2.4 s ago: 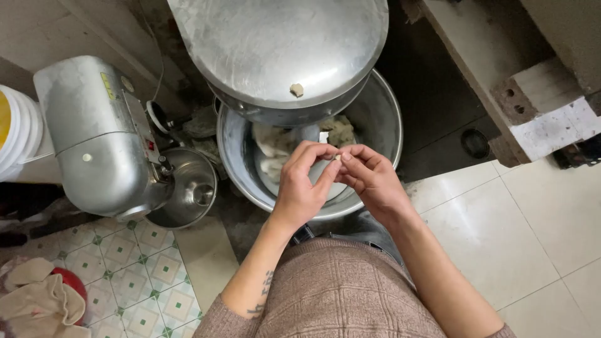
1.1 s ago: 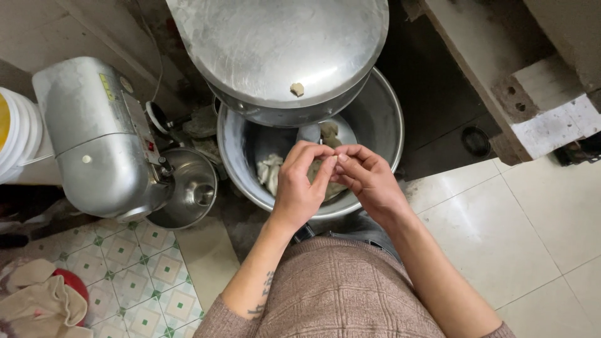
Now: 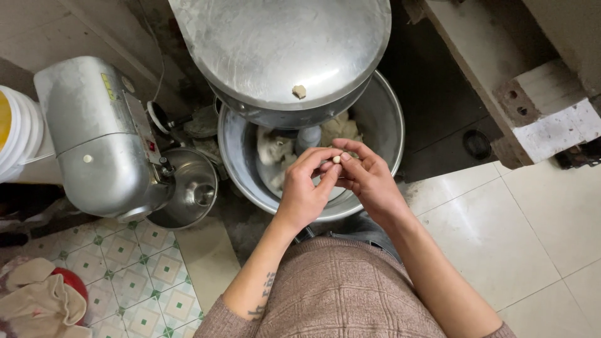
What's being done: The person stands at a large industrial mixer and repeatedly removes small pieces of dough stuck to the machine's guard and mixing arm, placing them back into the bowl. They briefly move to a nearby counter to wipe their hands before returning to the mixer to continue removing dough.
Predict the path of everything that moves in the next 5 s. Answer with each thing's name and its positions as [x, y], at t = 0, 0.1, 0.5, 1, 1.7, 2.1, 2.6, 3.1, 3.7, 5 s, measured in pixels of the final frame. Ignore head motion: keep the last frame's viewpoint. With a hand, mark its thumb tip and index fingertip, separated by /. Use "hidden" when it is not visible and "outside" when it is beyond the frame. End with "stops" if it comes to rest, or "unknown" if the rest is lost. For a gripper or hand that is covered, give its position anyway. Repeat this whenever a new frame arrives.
small dough ball: [336, 160] [335, 159] [338, 160] [304, 161] hidden hidden hidden hidden hidden hidden
small beige dough lump: [299, 91] [299, 91] [299, 91] [299, 91] [299, 92] [326, 119] [337, 157] [314, 126] hidden [297, 96]
small dough ball: hidden hidden hidden hidden hidden hidden hidden [333, 165] [346, 158] [338, 158]
left hand: [338, 165]/[341, 152] [338, 164]/[339, 152] [339, 161]/[345, 152] [302, 164]/[300, 146] [297, 96]/[292, 81] [326, 122]/[328, 112] [343, 162]/[350, 151] [311, 126]/[313, 122] [296, 96]/[300, 91] [337, 158]/[342, 152]
right hand: [341, 155]/[334, 140] [341, 153]/[331, 141] [345, 154]/[337, 143] [374, 143]/[364, 150] [370, 142]/[362, 160] [356, 149]/[347, 150] [343, 153]/[339, 154] [337, 163]/[335, 162] [354, 155]/[344, 153] [340, 156]/[337, 152]

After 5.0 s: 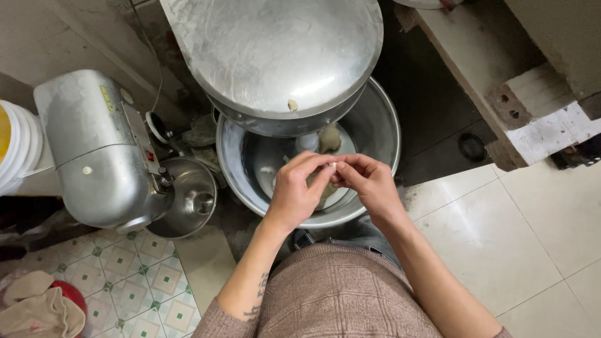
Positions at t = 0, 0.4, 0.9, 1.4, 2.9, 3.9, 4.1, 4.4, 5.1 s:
small dough ball: [334, 164] [332, 162] [335, 165] [335, 164] [339, 167] [342, 173] stops
left hand: [333, 165]/[338, 159] [330, 165]/[338, 157] [328, 166]/[339, 162] [331, 165]/[334, 165] [335, 170]/[337, 167] [339, 175]/[340, 175] [343, 178]/[343, 174] [342, 178]/[343, 177] [339, 174]/[342, 174]
right hand: [337, 163]/[333, 159] [333, 164]/[332, 160] [339, 165]/[332, 159] [339, 162]/[334, 159] [343, 164]/[340, 155] [344, 170]/[339, 170] stops

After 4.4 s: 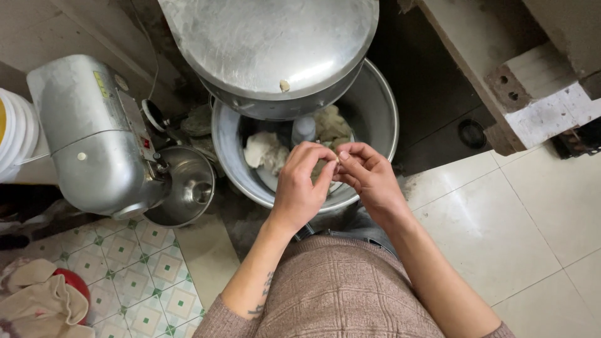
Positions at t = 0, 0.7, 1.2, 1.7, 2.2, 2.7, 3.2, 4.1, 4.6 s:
small dough ball: [337, 160] [337, 157] [335, 154] [334, 153] [332, 153] [330, 150] stops
left hand: [334, 160]/[336, 159] [332, 157]/[335, 156] [332, 155]/[336, 152] [331, 155]/[331, 152] [328, 153]/[331, 153] [325, 149]/[330, 146] [326, 149]/[330, 140] [324, 147]/[324, 140] [327, 149]/[327, 147]

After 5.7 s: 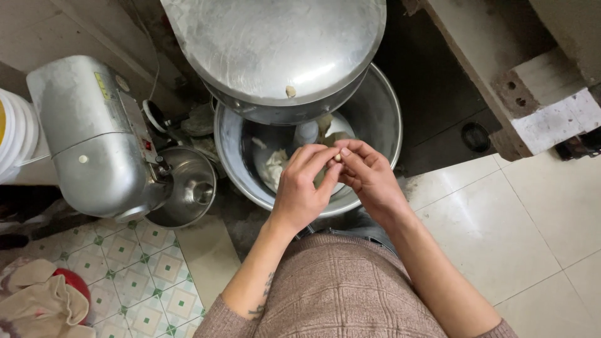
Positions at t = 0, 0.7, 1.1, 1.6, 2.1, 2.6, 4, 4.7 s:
small beige dough lump: [290, 91] [290, 91] [290, 91] [293, 91] [311, 117] [332, 155] stops
left hand: [340, 162]/[341, 152] [324, 155]/[326, 159] [293, 171]/[303, 149] [291, 100]/[289, 86] [311, 119]/[314, 111] [331, 156]/[336, 151] stops
right hand: [341, 150]/[336, 146] [348, 145]/[336, 140] [365, 142]/[354, 139] [365, 142]/[359, 145] [353, 146]/[346, 145] [332, 157]/[328, 151] [336, 155]/[331, 150] [339, 157]/[331, 151]

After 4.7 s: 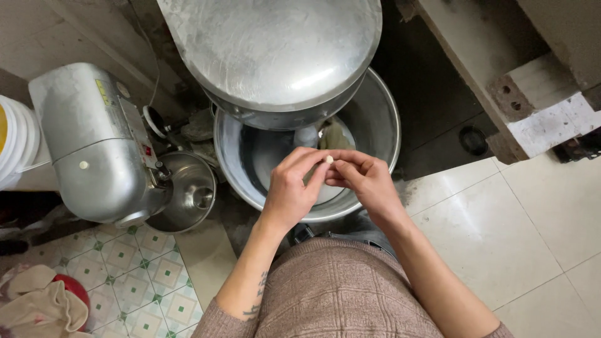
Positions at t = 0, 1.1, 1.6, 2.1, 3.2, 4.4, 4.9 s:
left hand: [327, 161]/[333, 154] [330, 165]/[330, 160] [333, 167]/[336, 169] [330, 167]/[332, 167] [329, 165]/[332, 165] [322, 168]/[323, 167] [325, 170]/[327, 169]

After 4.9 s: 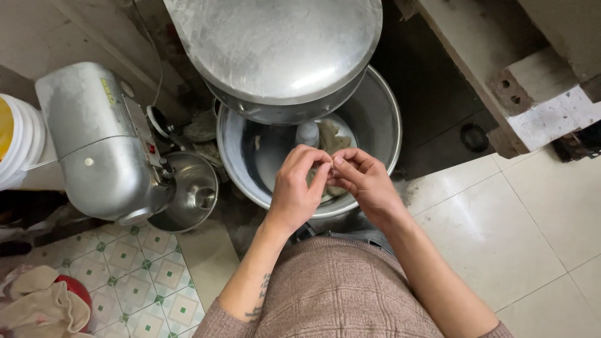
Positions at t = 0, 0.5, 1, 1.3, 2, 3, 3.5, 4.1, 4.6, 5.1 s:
small beige dough lump: [332, 161] [328, 162] [332, 166] [350, 165] [394, 181] hidden hidden hidden hidden hidden
left hand: [328, 162]/[331, 161] [327, 165]/[327, 159] [327, 168]/[329, 167] [346, 166]/[347, 161] [394, 183]/[396, 181] [372, 187]/[368, 178] outside outside outside outside
right hand: [334, 158]/[331, 157] [332, 160]/[330, 156] [334, 165]/[331, 161] [352, 161]/[346, 159] [392, 177]/[384, 176] [430, 202]/[414, 209] outside outside outside outside

